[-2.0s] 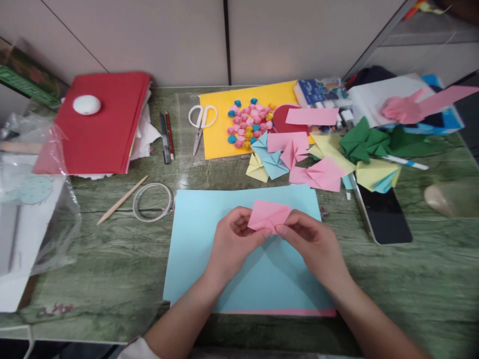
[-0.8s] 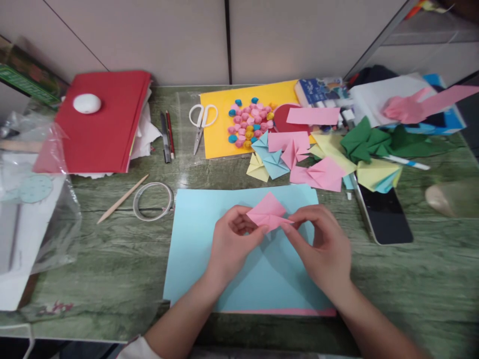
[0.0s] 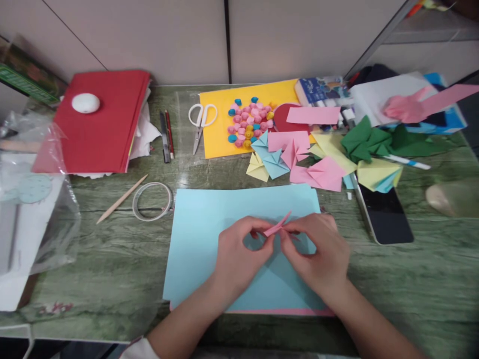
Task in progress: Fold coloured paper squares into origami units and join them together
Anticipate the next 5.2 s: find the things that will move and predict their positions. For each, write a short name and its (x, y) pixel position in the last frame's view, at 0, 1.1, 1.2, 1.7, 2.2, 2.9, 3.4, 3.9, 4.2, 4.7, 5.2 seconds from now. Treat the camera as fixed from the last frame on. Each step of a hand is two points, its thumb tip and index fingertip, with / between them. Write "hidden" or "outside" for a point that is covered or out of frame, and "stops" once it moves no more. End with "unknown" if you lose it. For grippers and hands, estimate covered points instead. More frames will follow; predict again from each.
pink folded origami unit: (276, 227) (268, 214) (268, 214) (270, 215) (271, 214) (278, 221) (284, 229) (274, 218) stops
left hand: (270, 238)/(275, 233) (272, 230)/(264, 221) (273, 230)/(265, 220) (270, 228)/(267, 219) (274, 234)/(269, 217) (279, 242)/(271, 230) (285, 248)/(275, 236) (279, 237)/(269, 226) (282, 242)/(271, 229) (277, 237)/(267, 227) (274, 236)/(267, 228)
right hand: (286, 230)/(284, 235) (286, 237)/(268, 229) (287, 237)/(270, 229) (284, 235)/(270, 235) (281, 235)/(272, 230) (277, 231)/(278, 234) (282, 231)/(289, 239) (278, 230)/(276, 233) (279, 231)/(281, 236) (277, 230)/(277, 234) (275, 234)/(276, 236)

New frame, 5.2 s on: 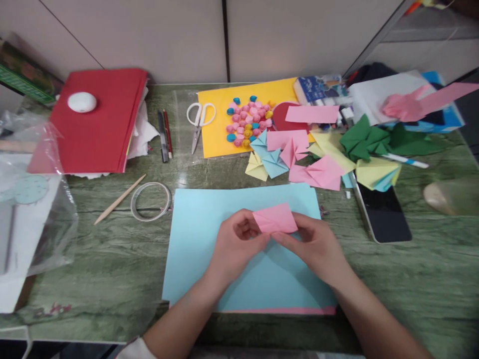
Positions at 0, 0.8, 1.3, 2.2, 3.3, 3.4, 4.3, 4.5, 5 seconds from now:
left hand: (273, 235)/(266, 227) (273, 234)/(268, 234) (273, 231)/(265, 226) (271, 229)/(261, 224) (272, 231)/(263, 215) (278, 237)/(268, 221) (268, 229)/(267, 223) (270, 229)/(262, 225) (263, 225)/(257, 220)
right hand: (274, 233)/(275, 235) (273, 234)/(282, 245) (274, 231)/(278, 242) (270, 232)/(269, 234) (274, 232)/(270, 234) (275, 232)/(272, 235) (274, 228)/(271, 236) (273, 227)/(273, 237) (276, 224)/(278, 233)

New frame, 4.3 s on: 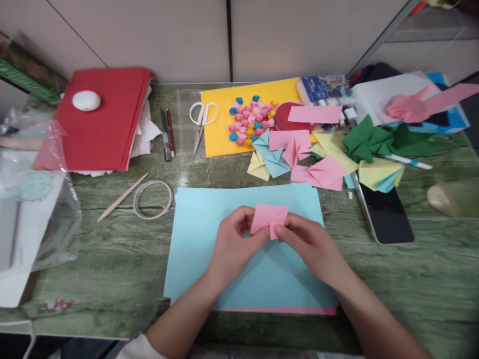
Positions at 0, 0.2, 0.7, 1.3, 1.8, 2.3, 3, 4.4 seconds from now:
pink folded origami unit: (269, 219) (269, 219) (271, 216) (265, 215) (269, 214) (269, 216) (267, 217) (279, 210)
left hand: (270, 228)/(268, 222) (271, 229)/(264, 224) (264, 224)/(259, 219) (271, 224)/(262, 216) (272, 225)/(264, 217) (268, 224)/(265, 224) (268, 224)/(261, 232) (265, 221)/(265, 227)
right hand: (275, 227)/(272, 236) (274, 226)/(275, 236) (277, 223)/(279, 232) (275, 228)/(274, 229) (277, 225)/(277, 227) (279, 226)/(279, 228) (277, 228)/(275, 231) (288, 221)/(289, 223)

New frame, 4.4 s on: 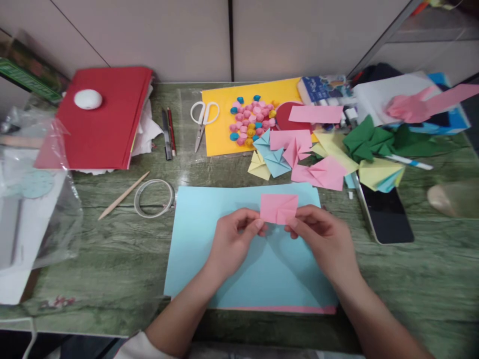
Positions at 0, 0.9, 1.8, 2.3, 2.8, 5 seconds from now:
pink folded origami unit: (279, 209) (267, 217) (267, 237) (265, 240) (267, 236) (300, 217)
left hand: (265, 220)/(266, 226) (271, 226)/(270, 220) (276, 236)/(262, 244) (275, 239)/(258, 245) (275, 231)/(265, 241) (364, 323)/(299, 209)
right hand: (288, 220)/(289, 222) (277, 228)/(278, 232) (275, 230)/(276, 236) (278, 226)/(283, 244) (278, 227)/(277, 236) (292, 199)/(290, 182)

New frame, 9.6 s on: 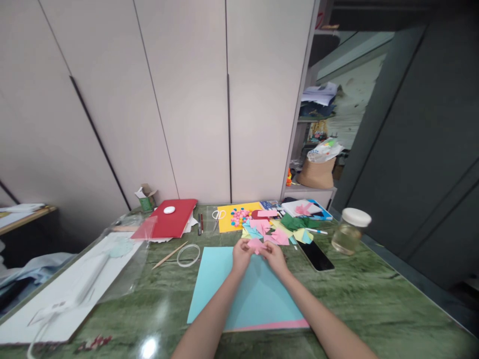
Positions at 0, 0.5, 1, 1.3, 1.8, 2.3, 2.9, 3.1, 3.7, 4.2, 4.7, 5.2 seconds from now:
pink folded origami unit: (255, 244) (255, 246) (253, 250) (252, 252) (254, 253) stops
thin white tape roll: (189, 255) (189, 255) (189, 255) (184, 256) (190, 247) (251, 244) (251, 242) (249, 241) (253, 243) (252, 241) stops

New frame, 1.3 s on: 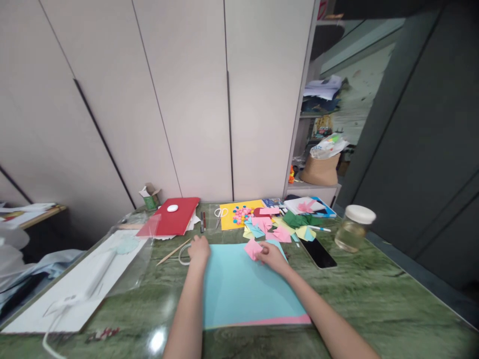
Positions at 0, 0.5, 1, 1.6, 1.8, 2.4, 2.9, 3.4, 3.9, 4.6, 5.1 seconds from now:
thin white tape roll: (187, 253) (192, 244) (252, 242) (252, 239) (250, 238) (254, 240) (253, 238) stops
left hand: (210, 242)/(206, 238) (210, 238)/(206, 234) (256, 247)/(260, 237) (257, 248)/(260, 236) (256, 247)/(257, 237) (257, 248)/(261, 235) (260, 242)/(259, 236) (260, 243)/(259, 236) (258, 246)/(259, 234) (258, 244)/(257, 233) (257, 240)/(256, 234)
right hand: (255, 251)/(254, 246) (261, 244)/(261, 238) (258, 243)/(257, 233) (262, 241)/(259, 235) stops

